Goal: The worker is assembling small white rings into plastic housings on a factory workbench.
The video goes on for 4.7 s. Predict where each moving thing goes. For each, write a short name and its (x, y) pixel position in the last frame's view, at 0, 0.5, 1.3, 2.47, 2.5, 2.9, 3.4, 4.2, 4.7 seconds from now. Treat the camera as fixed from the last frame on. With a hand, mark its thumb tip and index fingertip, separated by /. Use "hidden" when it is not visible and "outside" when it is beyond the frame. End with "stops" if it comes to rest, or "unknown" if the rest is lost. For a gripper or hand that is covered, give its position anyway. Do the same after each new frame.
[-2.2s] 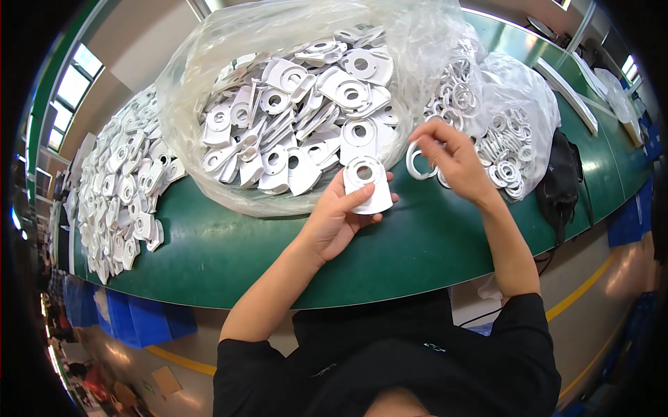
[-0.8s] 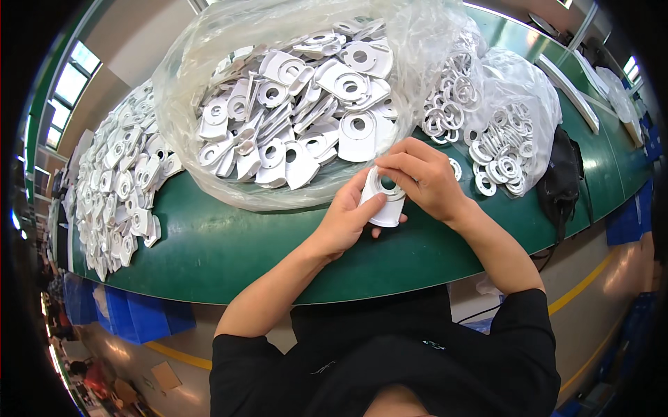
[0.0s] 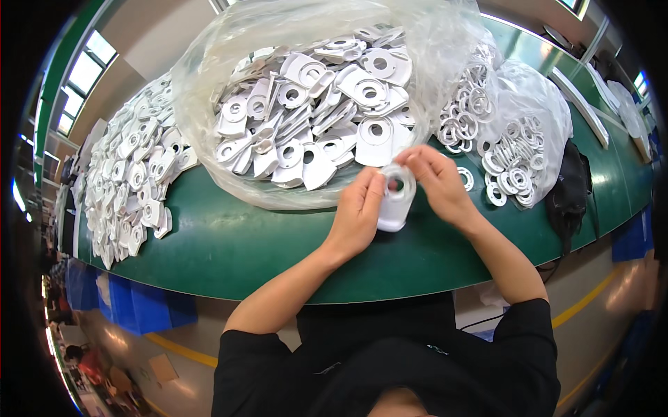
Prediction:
white plastic housing: (394, 197) (403, 195) (393, 203) (124, 105) (124, 105) hidden hidden hidden hidden
white split ring: (396, 182) (395, 193) (383, 190) hidden hidden hidden hidden hidden hidden
white plastic housing: (316, 167) (316, 167) (316, 167) (316, 167) (316, 167) (316, 167) (349, 165) (381, 172) (382, 185)
flat white ring: (462, 179) (462, 179) (462, 179) (462, 179) (462, 179) (462, 179) (463, 178) (382, 157) (384, 171)
left hand: (385, 180)/(389, 187) (382, 179)/(390, 186) (382, 178)/(374, 170) (136, 91)/(127, 108) (131, 97)/(122, 119) (295, 142)/(282, 145) (353, 186)/(347, 160) (367, 156)/(376, 151) (378, 174)/(391, 172)
right hand: (407, 165)/(400, 169) (402, 176)/(397, 175) (393, 182)/(393, 181) (411, 160)/(403, 159) (412, 160)/(405, 159) (444, 143)/(442, 138) (463, 188)/(464, 165) (409, 187)/(415, 147) (425, 156)/(432, 141)

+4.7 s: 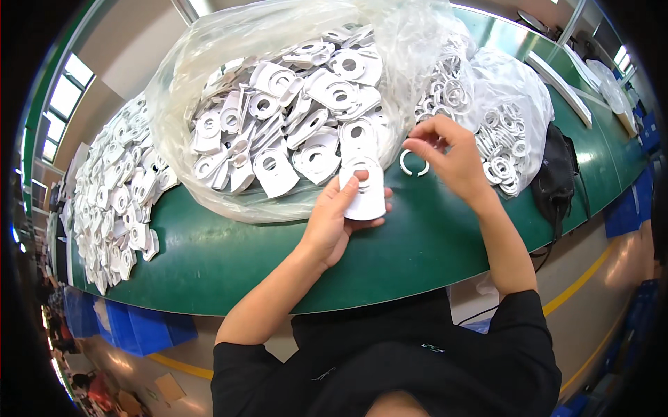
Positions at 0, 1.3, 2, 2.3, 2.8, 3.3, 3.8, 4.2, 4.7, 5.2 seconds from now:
white plastic housing: (362, 189) (374, 191) (369, 194) (381, 204) (377, 178) (388, 194) (379, 177) (376, 181) (223, 126) hidden
flat white ring: (361, 175) (375, 179) (373, 180) (386, 194) (367, 165) (375, 196) (371, 168) (371, 169) hidden hidden
white split ring: (414, 162) (377, 176) (375, 178) (387, 192) (369, 164) (377, 195) (373, 167) (374, 168) hidden hidden
left hand: (356, 178)/(370, 174) (373, 205)/(378, 169) (373, 194)/(378, 172) (383, 198)/(381, 190) (359, 176)/(364, 179) (363, 181)/(366, 193) (380, 192)/(362, 177) (371, 196)/(363, 175) (223, 137)/(220, 125) (222, 143)/(212, 154)
right hand: (403, 155)/(410, 139) (390, 172)/(382, 160) (390, 172)/(383, 158) (388, 180)/(384, 175) (391, 157)/(382, 159) (384, 177)/(381, 174) (386, 159)/(387, 159) (381, 175)/(386, 165) (396, 160)/(395, 173) (394, 162)/(397, 165)

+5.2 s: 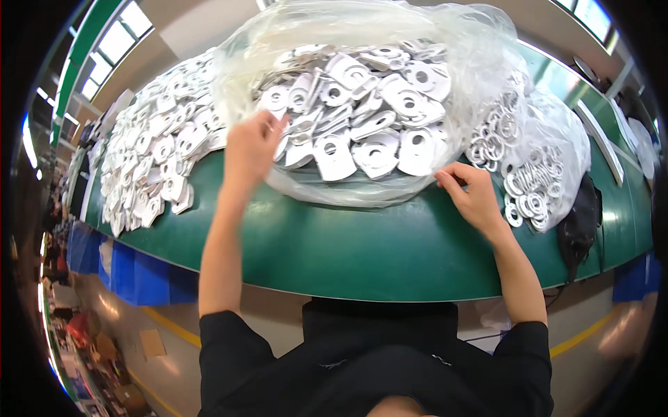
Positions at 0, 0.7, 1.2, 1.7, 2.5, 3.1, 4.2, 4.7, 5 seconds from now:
white plastic housing: (333, 156) (377, 148) (422, 192) (410, 195) (412, 186) (415, 189) (422, 212) (422, 184) (427, 198)
flat white ring: hidden hidden (444, 166) (414, 184) (412, 173) (416, 179) (429, 201) (417, 170) (419, 197)
white split ring: hidden hidden hidden hidden (472, 194) (423, 181) (429, 200) (417, 170) (419, 197)
left hand: (282, 120)/(268, 128) (380, 149)/(380, 125) (405, 168)/(435, 178) (412, 181)/(421, 179) (416, 196)/(417, 169) (421, 201)/(419, 167) (424, 203)/(425, 190) (413, 184)/(415, 179) (408, 176)/(419, 191)
right hand: (440, 175)/(441, 178) (525, 166)/(531, 167) (460, 168)/(455, 162) (500, 140)/(500, 128) (471, 175)/(463, 176) (436, 174)/(425, 171) (431, 184)/(426, 186) (438, 165)/(427, 170) (432, 176)/(425, 178)

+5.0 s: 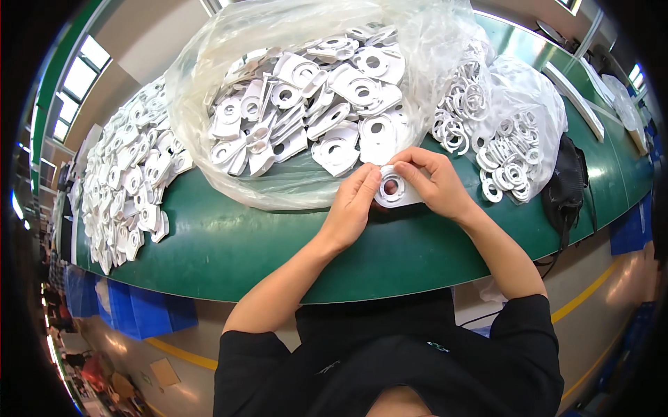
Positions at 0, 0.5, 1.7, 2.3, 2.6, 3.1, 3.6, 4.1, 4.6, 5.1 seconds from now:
white plastic housing: (399, 187) (395, 193) (118, 101) hidden hidden hidden hidden hidden hidden hidden
white plastic housing: (329, 120) (329, 120) (329, 120) (329, 120) (335, 136) (347, 170) (380, 189) (390, 202) (386, 196) (382, 179)
flat white ring: hidden hidden hidden hidden hidden hidden (485, 132) (400, 187) (387, 183) (381, 167)
white split ring: hidden hidden hidden hidden hidden hidden hidden hidden (460, 127) (465, 107)
left hand: (374, 167)/(390, 180) (378, 172)/(376, 179) (125, 99)/(135, 101) (283, 125)/(271, 103) (325, 127)/(322, 124) (323, 141)/(366, 142) (345, 147)/(406, 161) (381, 171)/(413, 180) (388, 176)/(400, 179) (388, 176)/(390, 161)
right hand: (400, 164)/(394, 166) (391, 176)/(391, 178) (406, 160)/(403, 160) (405, 169)/(404, 167) (420, 161)/(421, 156) (475, 145)/(482, 131) (482, 140)/(486, 126) (416, 169)/(407, 163) (453, 127)/(460, 118) (467, 113)/(463, 105)

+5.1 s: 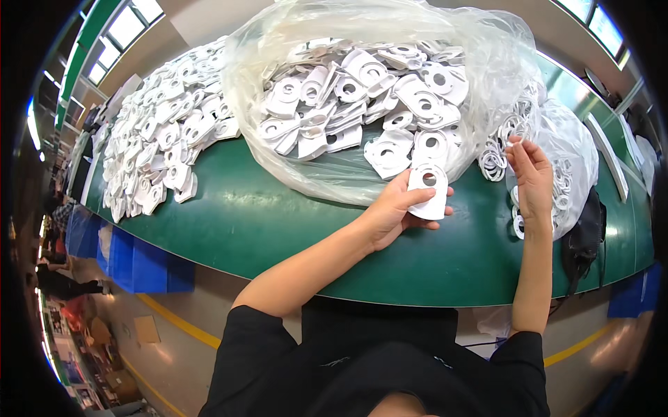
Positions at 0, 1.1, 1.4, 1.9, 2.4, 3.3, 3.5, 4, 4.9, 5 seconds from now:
white plastic housing: (428, 191) (433, 196) (439, 205) (439, 221) (446, 197) (447, 201) (437, 205) (445, 197) (200, 74) hidden
flat white ring: (429, 179) (433, 184) (440, 196) (440, 209) (433, 196) (450, 196) (446, 190) (452, 183) hidden hidden
white split ring: (514, 141) (435, 183) (441, 195) (440, 209) (433, 196) (450, 196) (446, 190) (452, 183) hidden hidden
left hand: (435, 190)/(437, 176) (429, 193)/(437, 175) (438, 209)/(440, 188) (431, 199)/(421, 203) (426, 177)/(433, 189) (446, 211)/(436, 184) (437, 207)/(428, 186) (446, 207)/(432, 195) (196, 67)/(183, 73) (182, 69)/(167, 80)
right hand: (514, 147)/(512, 139) (461, 198)/(452, 187) (450, 181)/(445, 178) (445, 188)/(445, 191) (448, 183)/(442, 181) (450, 182)/(454, 186) (446, 189)/(449, 182) (458, 170)/(461, 181) (445, 184)/(440, 188) (445, 185)/(442, 186)

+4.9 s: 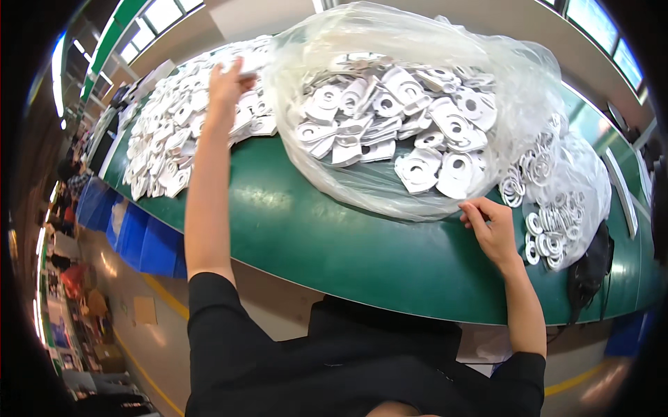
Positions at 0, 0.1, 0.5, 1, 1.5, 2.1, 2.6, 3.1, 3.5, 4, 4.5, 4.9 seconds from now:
white plastic housing: (386, 105) (386, 105) (386, 105) (391, 122) (412, 135) (451, 214) (455, 227) (456, 212) (459, 213) (459, 221) (460, 233) (457, 231)
flat white ring: hidden hidden hidden (537, 224) (529, 219) (489, 203) (459, 216) (455, 201) (459, 202) (462, 211) (466, 223) (463, 222)
white split ring: hidden hidden hidden hidden hidden hidden hidden (522, 194) (546, 161) (467, 213) (469, 222) (464, 222)
left hand: (245, 62)/(230, 65) (230, 61)/(212, 69) (367, 104)/(359, 101) (384, 138)/(378, 117) (408, 147)/(393, 133) (430, 179)/(463, 205) (444, 197)/(461, 207) (455, 207)/(463, 199) (457, 226)/(464, 200) (454, 234)/(464, 202) (460, 232)/(469, 214) (461, 230)/(466, 214)
right hand: (467, 206)/(462, 208) (467, 206)/(464, 207) (483, 194)/(483, 190) (530, 233)/(538, 221) (528, 225)/(532, 214) (501, 190)/(492, 187) (462, 211)/(464, 193) (512, 187)/(519, 185) (545, 173)/(544, 170) (476, 208)/(467, 194) (475, 225)/(458, 207) (472, 206)/(467, 203)

